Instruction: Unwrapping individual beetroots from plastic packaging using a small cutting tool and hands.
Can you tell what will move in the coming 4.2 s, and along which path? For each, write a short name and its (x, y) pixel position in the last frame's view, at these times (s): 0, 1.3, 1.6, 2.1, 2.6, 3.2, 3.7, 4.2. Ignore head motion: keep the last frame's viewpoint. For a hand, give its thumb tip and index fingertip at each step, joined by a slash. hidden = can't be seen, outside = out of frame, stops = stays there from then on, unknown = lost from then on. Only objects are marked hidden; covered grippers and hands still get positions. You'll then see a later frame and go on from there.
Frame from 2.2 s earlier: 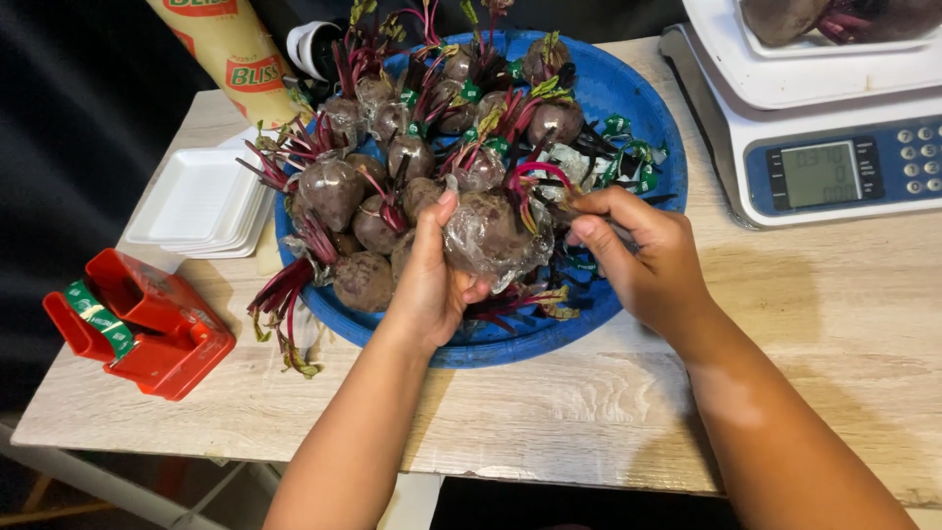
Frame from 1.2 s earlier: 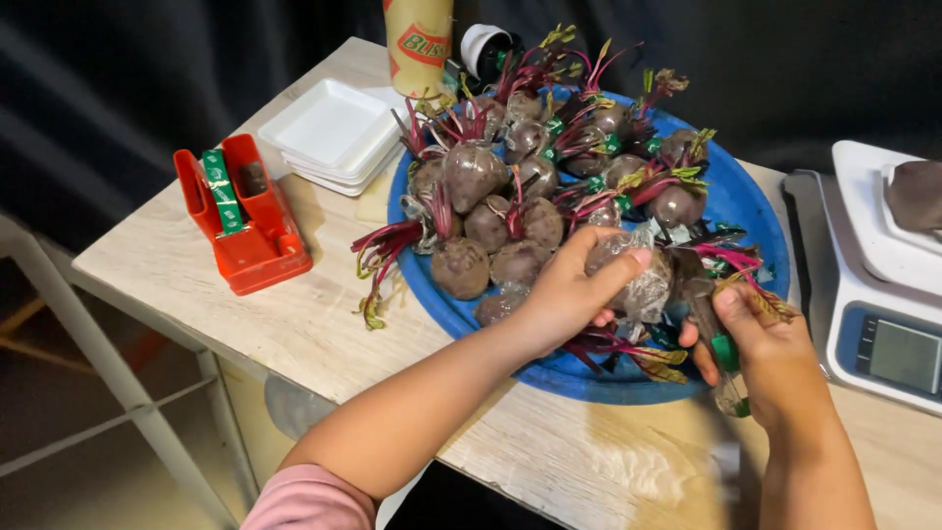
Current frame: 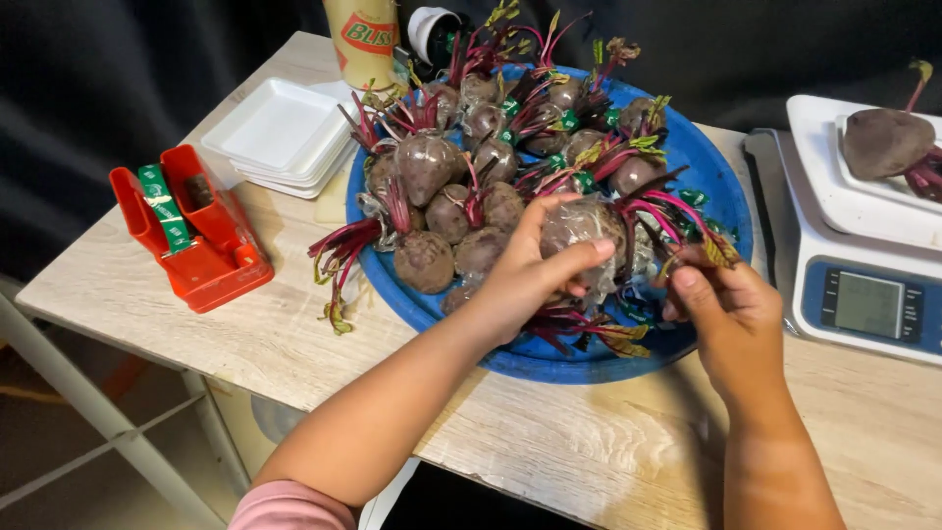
beetroot with pink stems in clear plastic wrap: (583, 240) (583, 234) (572, 224) (570, 230) (572, 230) (585, 245) (600, 242) (593, 257)
small knife with green handle: (680, 291) (679, 308) (695, 283) (672, 289) (668, 276) (680, 283) stops
left hand: (606, 247)/(581, 202) (609, 253)/(579, 193) (599, 243)/(566, 184) (610, 260)/(558, 191) (563, 196)/(556, 204) (559, 195)/(586, 234) (529, 178)/(604, 228) (595, 244)/(579, 240)
right hand: (680, 276)/(679, 257) (678, 272)/(664, 279) (668, 276)/(673, 253) (641, 278)/(655, 257) (668, 283)/(663, 261) (659, 280)/(655, 256) stops

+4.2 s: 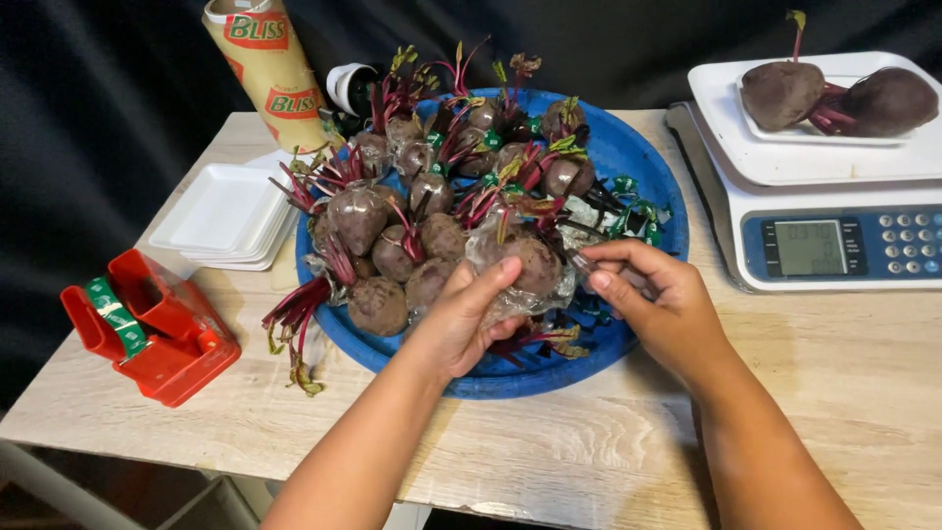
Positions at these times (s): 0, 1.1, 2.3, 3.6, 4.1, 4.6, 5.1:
small knife with green handle: (611, 272) (606, 270) (600, 270) (626, 255) (607, 266) (601, 271) (614, 289)
left hand: (517, 258)/(507, 256) (529, 266)/(518, 240) (526, 255)/(498, 230) (487, 226)/(499, 251) (494, 227)/(510, 259) (500, 236)/(508, 264) (516, 249)/(517, 245)
right hand: (591, 276)/(583, 252) (583, 271)/(582, 251) (590, 268)/(580, 251) (629, 249)/(608, 235) (615, 259)/(590, 248) (610, 265)/(586, 253) (619, 259)/(590, 267)

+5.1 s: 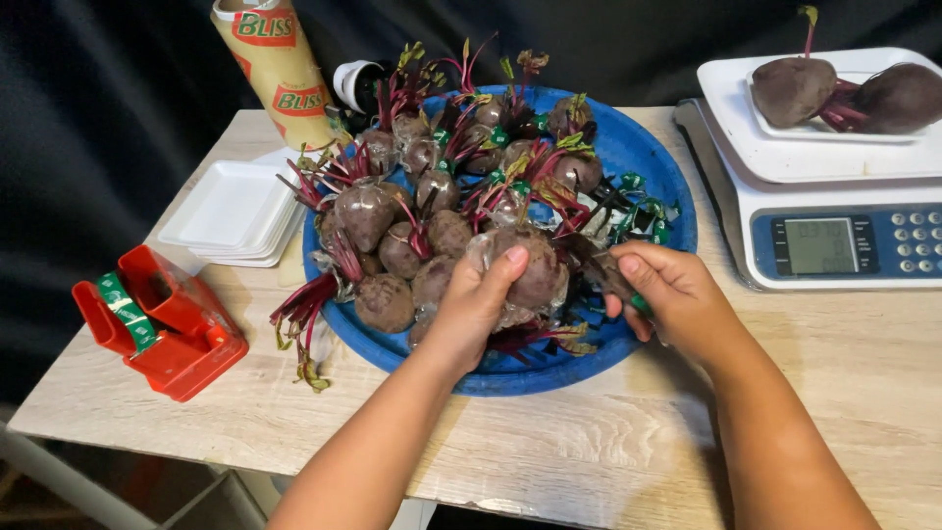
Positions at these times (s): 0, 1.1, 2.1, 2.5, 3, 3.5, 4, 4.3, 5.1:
beetroot with pink stems in clear plastic wrap: (524, 269) (517, 248) (515, 258) (516, 257) (525, 261) (515, 261) (528, 267) stops
small knife with green handle: (621, 286) (651, 268) (614, 268) (581, 273) (583, 266) (642, 230) (645, 238) (642, 262) (611, 277)
left hand: (522, 245)/(523, 242) (539, 267)/(490, 210) (488, 214)/(514, 233) (494, 219)/(508, 231) (502, 223)/(510, 236) (486, 219)/(518, 241) (537, 261)/(512, 230) (522, 251)/(515, 236) (535, 249)/(529, 236)
right hand: (626, 255)/(597, 264) (622, 260)/(622, 246) (610, 266)/(597, 244) (579, 277)/(573, 234) (591, 272)/(572, 234) (650, 241)/(643, 204) (641, 251)/(640, 223) (628, 269)/(621, 241) (610, 276)/(593, 264)

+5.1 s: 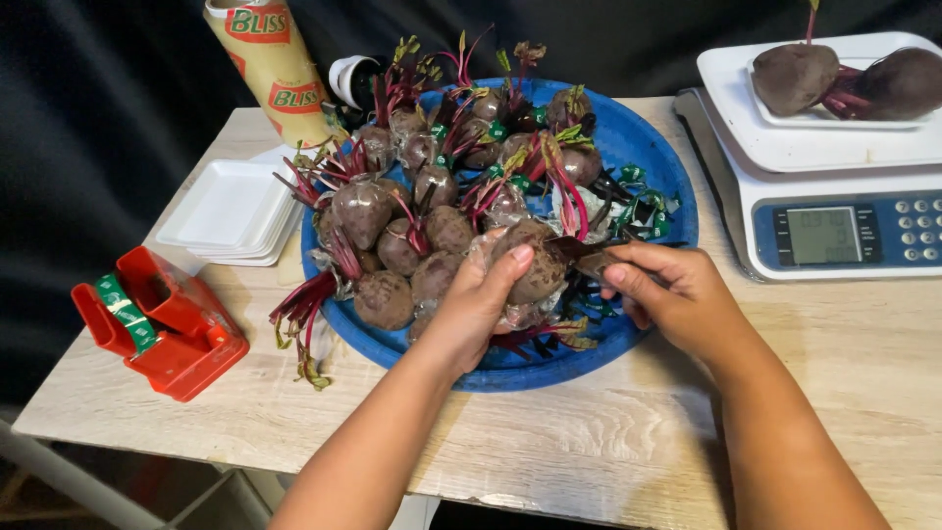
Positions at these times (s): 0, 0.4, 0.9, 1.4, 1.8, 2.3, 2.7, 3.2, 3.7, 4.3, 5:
beetroot with pink stems in clear plastic wrap: (527, 262) (512, 251) (502, 242) (510, 245) (517, 245) (520, 247) (520, 250) (511, 256) (542, 275) (534, 271) (527, 271)
small knife with green handle: (611, 271) (603, 281) (645, 245) (571, 264) (574, 267) (573, 267) (581, 268) (599, 259) (632, 294) (623, 291) (602, 288)
left hand: (533, 244)/(528, 231) (534, 244)/(498, 215) (497, 220)/(485, 208) (521, 232)/(490, 209) (538, 250)/(500, 211) (540, 250)/(504, 213) (510, 231)/(503, 220) (465, 206)/(527, 233) (515, 226)/(558, 261) (504, 223)/(572, 272) (495, 227)/(562, 261)
right hand: (610, 270)/(593, 257) (597, 261)/(580, 248) (617, 252)/(620, 216) (584, 275)/(570, 232) (579, 275)/(562, 228) (577, 272)/(559, 231) (588, 272)/(566, 230) (609, 267)/(590, 216) (638, 264)/(596, 207) (628, 273)/(592, 208) (601, 290)/(572, 249)

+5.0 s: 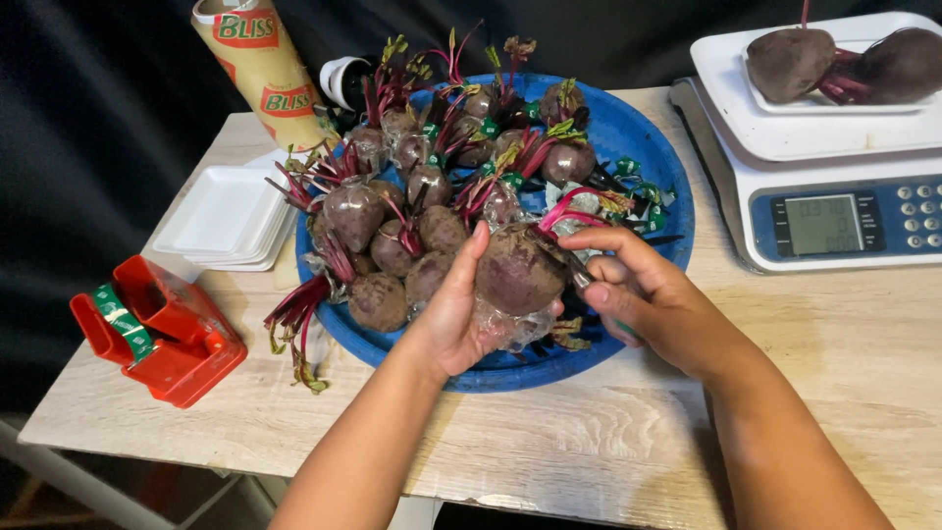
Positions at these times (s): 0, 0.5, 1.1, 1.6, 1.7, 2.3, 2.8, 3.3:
beetroot with pink stems in clear plastic wrap: (518, 271) (516, 271) (521, 281) (521, 280) (521, 279) (522, 276) (485, 236) (508, 258)
small knife with green handle: (592, 287) (586, 279) (582, 277) (581, 272) (579, 271) (578, 266) (613, 263) (622, 281)
left hand: (484, 227)/(553, 259) (481, 227)/(548, 258) (495, 239)/(550, 263) (499, 242)/(548, 267) (499, 235)/(546, 266) (496, 219)/(555, 267) (458, 223)/(497, 230) (528, 295)/(510, 214)
right hand: (590, 289)/(561, 248) (587, 287)/(562, 229) (590, 287)/(563, 245) (580, 283)/(560, 245) (578, 280)/(558, 240) (583, 268)/(562, 230) (620, 278)/(637, 218) (580, 271)/(578, 268)

